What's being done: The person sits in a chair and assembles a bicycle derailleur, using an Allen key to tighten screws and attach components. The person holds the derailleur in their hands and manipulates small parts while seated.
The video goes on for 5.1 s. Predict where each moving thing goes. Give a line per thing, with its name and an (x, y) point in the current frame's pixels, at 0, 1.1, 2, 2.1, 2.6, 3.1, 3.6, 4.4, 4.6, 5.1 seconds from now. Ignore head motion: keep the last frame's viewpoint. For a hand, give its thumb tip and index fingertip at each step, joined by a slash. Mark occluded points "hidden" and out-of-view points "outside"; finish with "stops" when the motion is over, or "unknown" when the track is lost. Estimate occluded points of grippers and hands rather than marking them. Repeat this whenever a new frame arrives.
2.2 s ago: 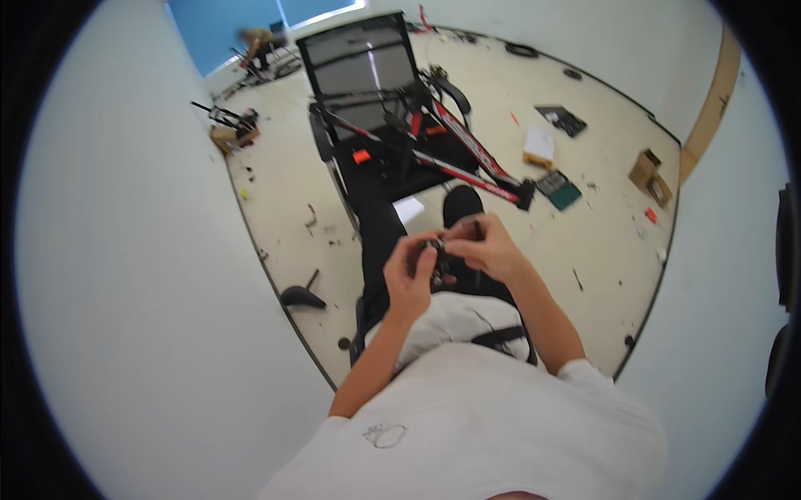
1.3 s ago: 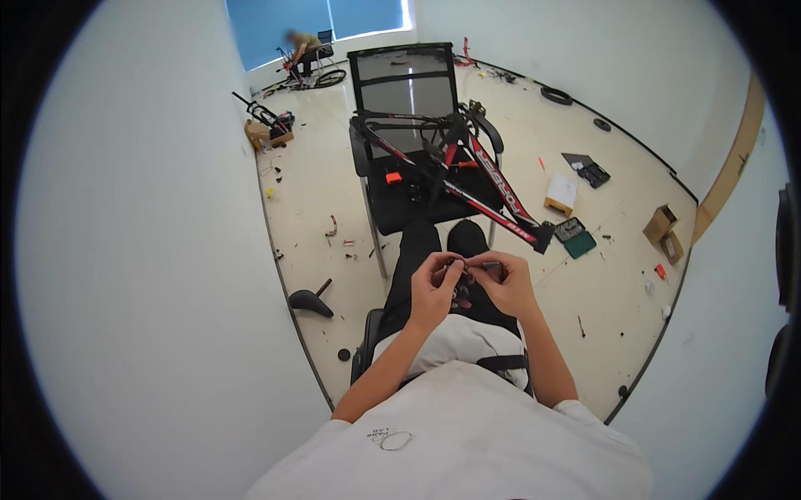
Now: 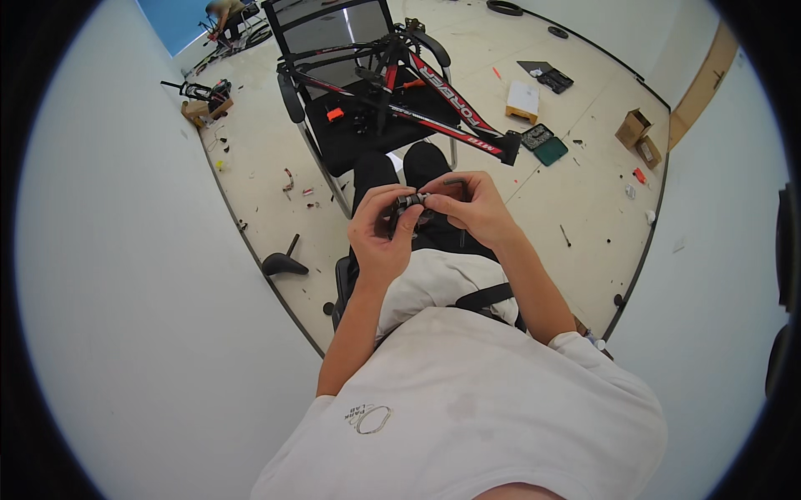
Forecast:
black bicycle derailleur: (408, 210) (414, 209) (413, 222) (415, 222) (418, 222) (417, 220) (419, 220) (418, 235) stops
Allen key: (457, 185) (454, 251) (457, 250) (457, 249) hidden hidden hidden hidden hidden hidden
left hand: (418, 205)/(412, 190) (416, 203)/(417, 191) (410, 205)/(421, 189) (410, 207)/(420, 190) (394, 200)/(418, 184) (408, 202)/(419, 191) (411, 206)/(421, 191) (415, 227)/(412, 221) stops
right hand: (431, 202)/(425, 195) (436, 184)/(426, 203) (429, 198)/(435, 206) (429, 198)/(435, 207) (431, 199)/(433, 206) (431, 194)/(430, 205) (436, 200)/(431, 203) (422, 213)/(424, 225) stops

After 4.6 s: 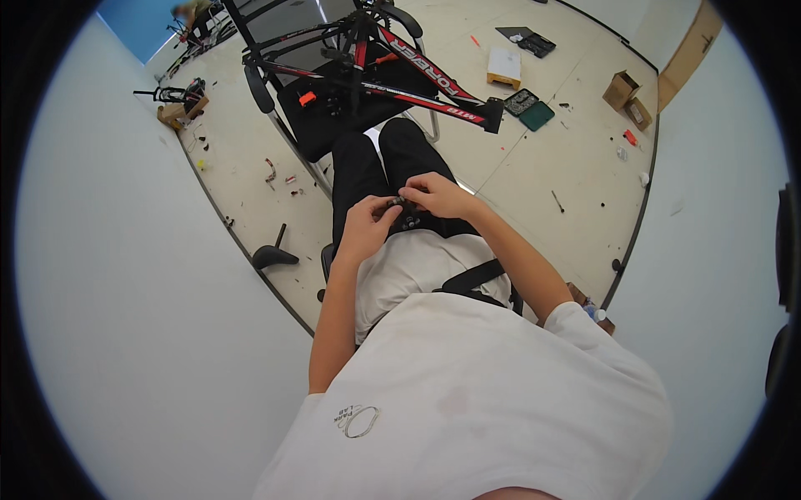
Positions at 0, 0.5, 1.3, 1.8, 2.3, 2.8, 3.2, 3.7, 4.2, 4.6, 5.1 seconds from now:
right hand: (400, 194)/(408, 203) (404, 196)/(406, 197) (419, 208)/(417, 205) (411, 203)/(414, 206) (415, 204)/(415, 207) (408, 200)/(416, 209) (417, 206)/(417, 206) (416, 206)/(416, 205) (417, 206)/(418, 213) (415, 207)/(424, 218) (416, 212)/(420, 211)

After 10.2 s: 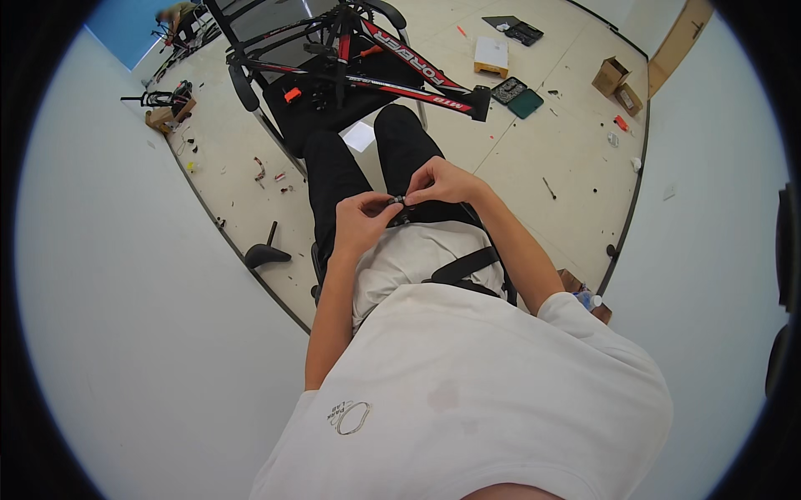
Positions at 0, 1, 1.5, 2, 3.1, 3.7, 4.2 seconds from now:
black bicycle derailleur: (399, 210) (403, 206) (402, 208) (401, 208) (401, 211) (400, 208) (390, 189)
left hand: (398, 208)/(392, 202) (400, 207)/(392, 200) (399, 206)/(392, 200) (397, 207)/(391, 198) (399, 203)/(389, 199) (395, 206)/(388, 199) (374, 184)/(371, 177)
right hand: (410, 200)/(409, 201) (400, 185)/(408, 201) (406, 190)/(411, 201) (400, 188)/(414, 201) (397, 194)/(397, 202) (406, 193)/(408, 200) (391, 170)/(394, 178)

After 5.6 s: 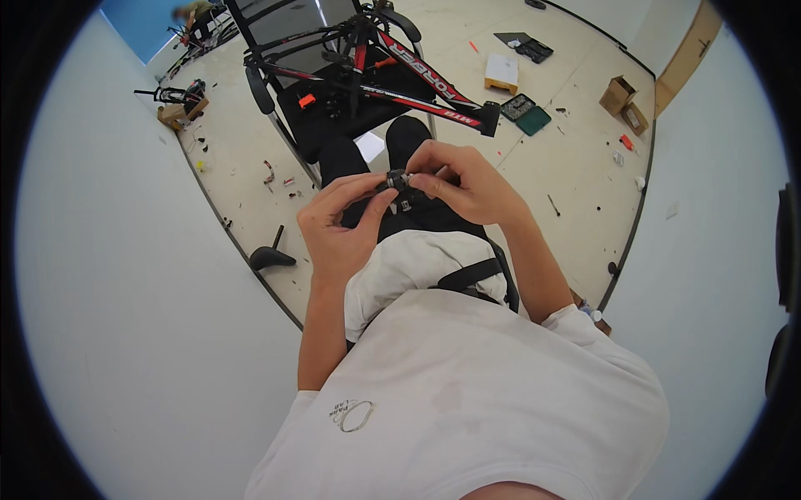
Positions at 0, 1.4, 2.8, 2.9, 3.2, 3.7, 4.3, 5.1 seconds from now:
black bicycle derailleur: (402, 190) (404, 208) (411, 222) stops
left hand: (389, 196)/(383, 175) (396, 207)/(392, 201) (404, 213)/(403, 210) (404, 213)/(402, 210) (406, 214)/(403, 209) (403, 209)/(401, 209) stops
right hand: (415, 182)/(414, 174) (411, 198)/(412, 203) (408, 207)/(408, 211) (408, 206)/(408, 212) (408, 206)/(409, 213) (414, 204)/(414, 210) stops

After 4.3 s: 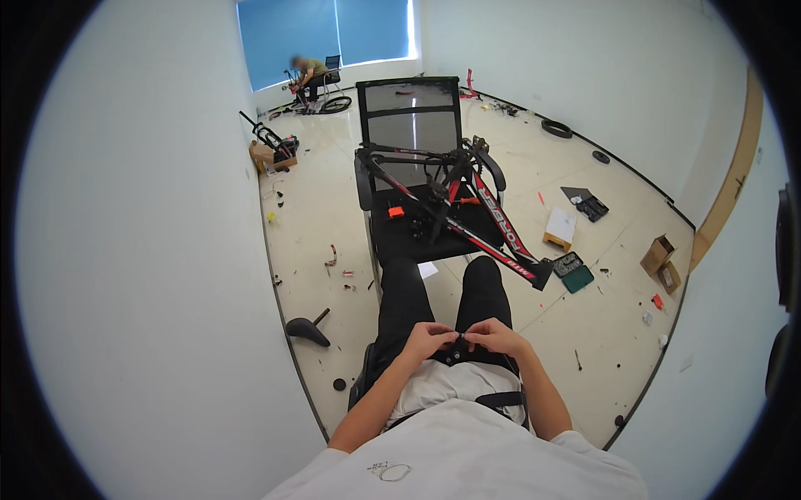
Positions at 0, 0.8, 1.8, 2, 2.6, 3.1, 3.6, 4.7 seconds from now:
black bicycle derailleur: (458, 347) (455, 344) (458, 347) (462, 338) (469, 312) (468, 321) (465, 325) (465, 335)
left hand: (455, 335)/(454, 333) (454, 333)/(453, 331) (455, 336)/(454, 335) (459, 328)/(457, 325) (461, 314)/(463, 302) (463, 317)/(463, 309) (459, 320)/(458, 315) (466, 331)/(462, 324)
right hand: (468, 333)/(467, 344) (465, 333)/(466, 341) (466, 334)/(465, 342) (470, 323)/(471, 332) (483, 312)/(481, 305) (481, 315)/(479, 312) (473, 319)/(476, 319) (475, 327)/(476, 324)

